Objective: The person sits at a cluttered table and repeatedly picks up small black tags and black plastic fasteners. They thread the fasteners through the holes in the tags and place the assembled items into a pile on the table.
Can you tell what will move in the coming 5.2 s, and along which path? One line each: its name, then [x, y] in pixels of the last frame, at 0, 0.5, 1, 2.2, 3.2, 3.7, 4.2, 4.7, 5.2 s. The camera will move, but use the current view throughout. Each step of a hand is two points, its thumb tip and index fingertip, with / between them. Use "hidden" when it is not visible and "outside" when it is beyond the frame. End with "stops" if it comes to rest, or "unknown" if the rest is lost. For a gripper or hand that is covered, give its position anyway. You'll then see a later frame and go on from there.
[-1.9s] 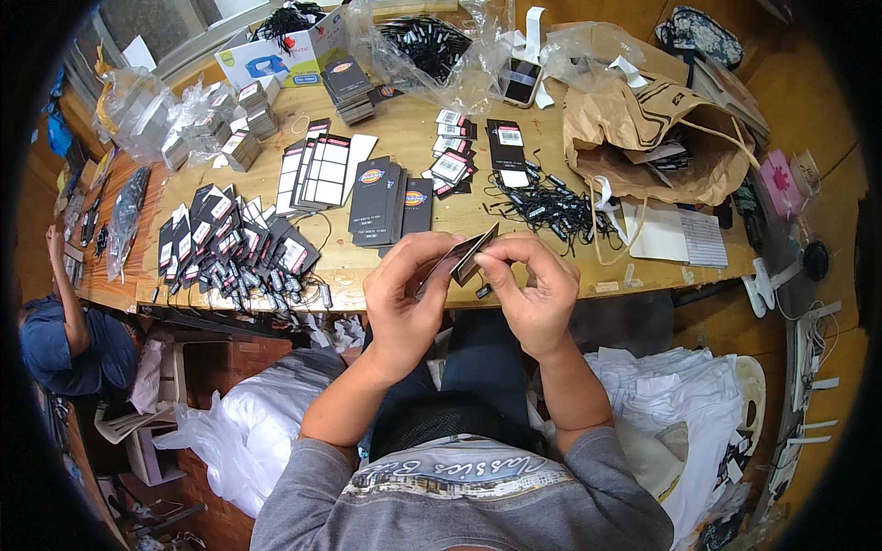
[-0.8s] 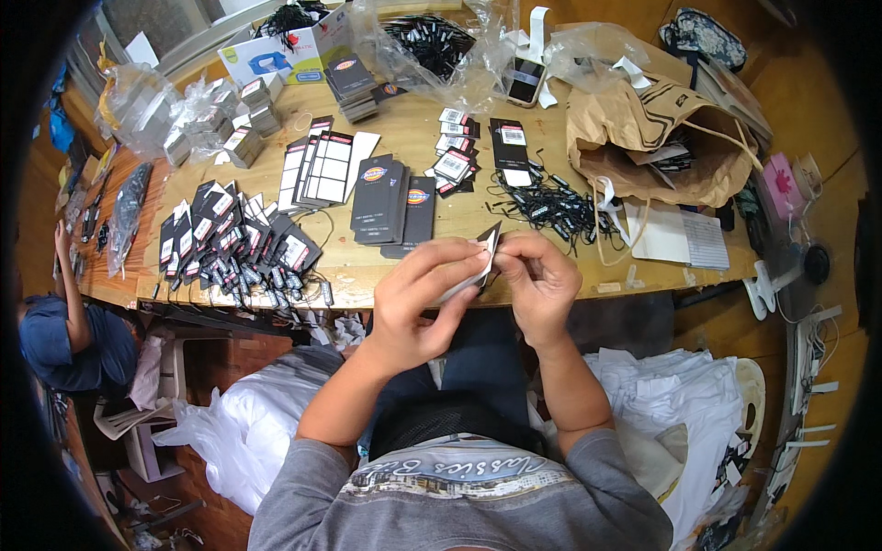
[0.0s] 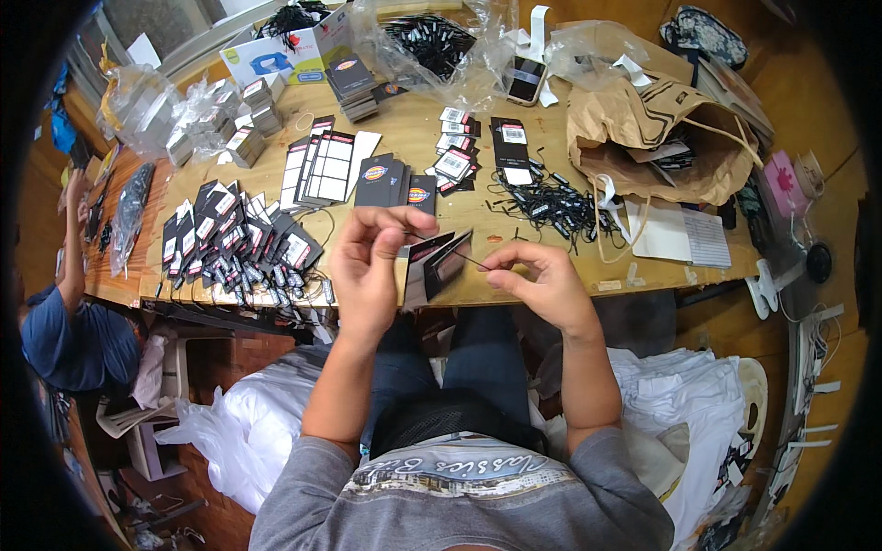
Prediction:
bunch of black hang tags: [434, 266] [462, 291] [456, 309] [463, 295] [372, 335] [297, 253] [248, 190] stops
black string fastener: [475, 263] [484, 282] [491, 268] [500, 270] [422, 295] hidden hidden hidden hidden
bunch of black hang tags: [376, 187] [376, 187] [376, 187] [376, 187] [376, 187] [376, 187] [384, 185] [380, 140] [376, 173]
left hand: [399, 224]/[401, 227] [420, 238]/[425, 237] [393, 268]/[394, 241] [428, 252]/[473, 230] [348, 339]/[368, 309] [280, 167]/[291, 144] [340, 168]/[345, 121] [369, 110]/[371, 109] [362, 136]/[370, 134]
right hand: [489, 278]/[484, 263] [515, 267]/[506, 255] [500, 277]/[493, 260] [514, 279]/[513, 266] [435, 297]/[415, 281] [357, 201]/[364, 176] [385, 194]/[399, 150] [397, 106]/[405, 96] [459, 157]/[474, 146]

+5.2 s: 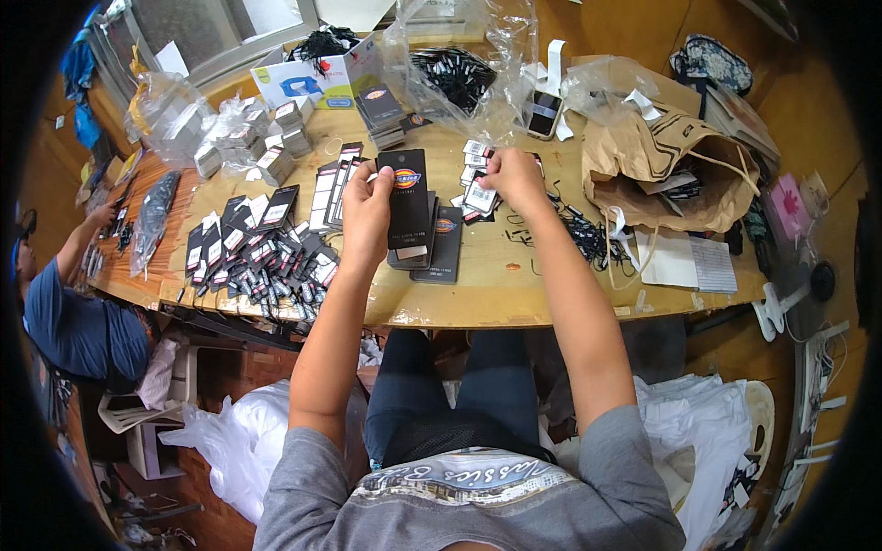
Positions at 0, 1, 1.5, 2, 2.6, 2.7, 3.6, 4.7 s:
bunch of black hang tags: [404, 201] [434, 255] [467, 293] [521, 277] [491, 310] [478, 291] [460, 253] [460, 254]
black string fastener: hidden hidden [555, 238] [522, 194] [590, 138] [590, 133] [510, 274] [504, 233]
left hand: [392, 165]/[400, 164] [425, 216]/[428, 209] [465, 255]/[472, 250] [522, 242]/[524, 226] [493, 275]/[498, 268] [475, 258]/[482, 251] [471, 257]/[458, 237] [455, 256]/[452, 234]
right hand: [480, 188]/[494, 178] [555, 238]/[554, 230] [554, 233]/[556, 223] [530, 186]/[519, 170] [596, 130]/[589, 122] [595, 138]/[588, 136] [499, 238]/[503, 237] [501, 244]/[512, 238]

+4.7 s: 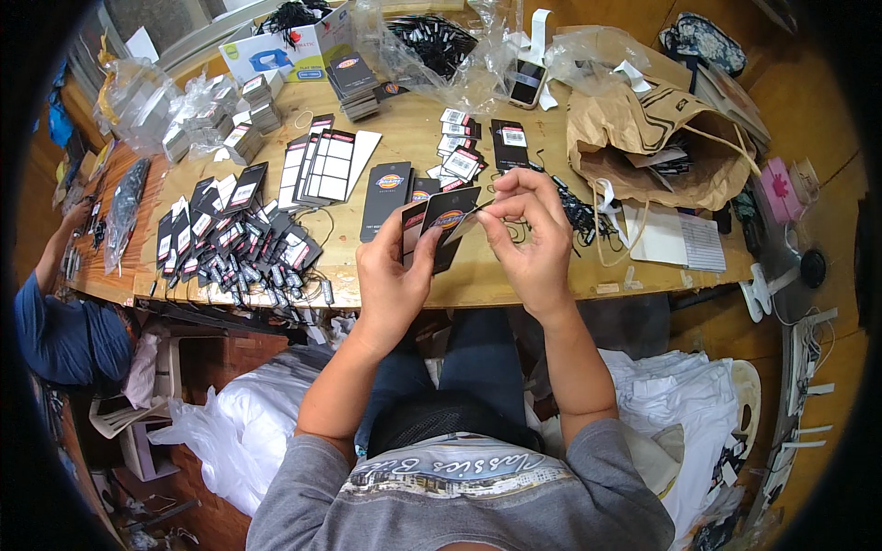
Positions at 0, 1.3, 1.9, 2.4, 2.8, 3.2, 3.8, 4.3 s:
bunch of black hang tags: [440, 229] [456, 230] [445, 243] [441, 263] [436, 277] [468, 278] [451, 295] [450, 297]
black string fastener: [488, 205] [469, 265] [465, 264] [464, 266] [471, 256] [498, 279] [500, 266] [495, 281]
left hand: [434, 232]/[430, 207] [441, 241]/[460, 208] [444, 236]/[455, 222] [462, 236]/[463, 225] [423, 213]/[422, 215] [375, 236]/[381, 233] [468, 271]/[468, 239] [479, 283]/[476, 241]
right hand: [484, 218]/[496, 211] [477, 240]/[490, 233] [469, 240]/[483, 233] [480, 233]/[488, 233] [474, 257]/[475, 249] [505, 283]/[499, 264] [515, 275]/[514, 256] [509, 275]/[508, 270]

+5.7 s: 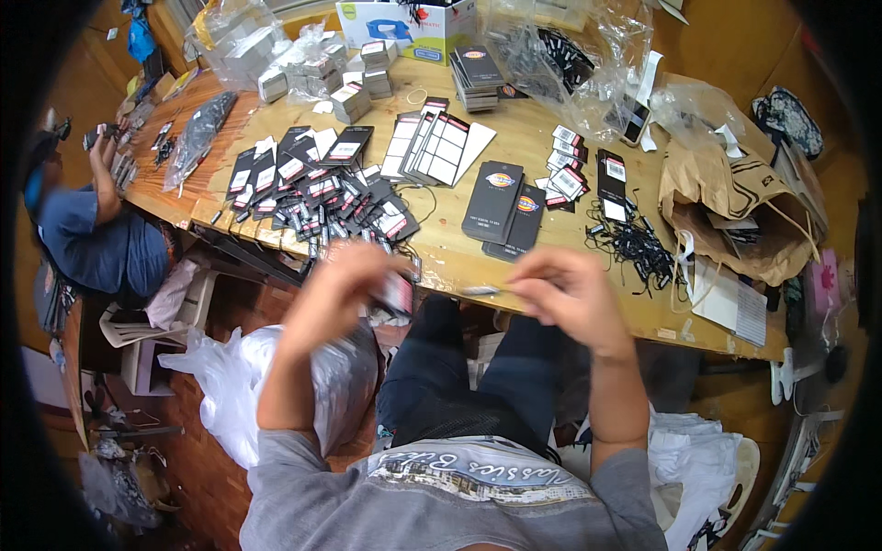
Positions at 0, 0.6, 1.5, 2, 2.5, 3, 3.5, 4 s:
bunch of black hang tags: [391, 293] [367, 236] [338, 162] stops
bunch of black hang tags: [492, 200] [486, 198] [504, 182] [541, 210] [542, 246] [586, 265] [556, 247] [562, 221]
black string fastener: hidden hidden hidden hidden [592, 207] [606, 191] [628, 229] [581, 259]
left hand: [383, 294]/[419, 274] [440, 163]/[445, 114] [504, 130]/[509, 135] [548, 168]/[549, 167] [548, 207]/[550, 207] [597, 225]/[599, 228] [551, 205]/[551, 203] [557, 220]/[552, 204]
right hand: [517, 286]/[511, 278] [494, 201]/[509, 164] [559, 180]/[575, 169] [564, 169]/[574, 165] [599, 201]/[601, 193] [614, 171]/[611, 166] [646, 184]/[635, 181] [589, 209]/[592, 212]

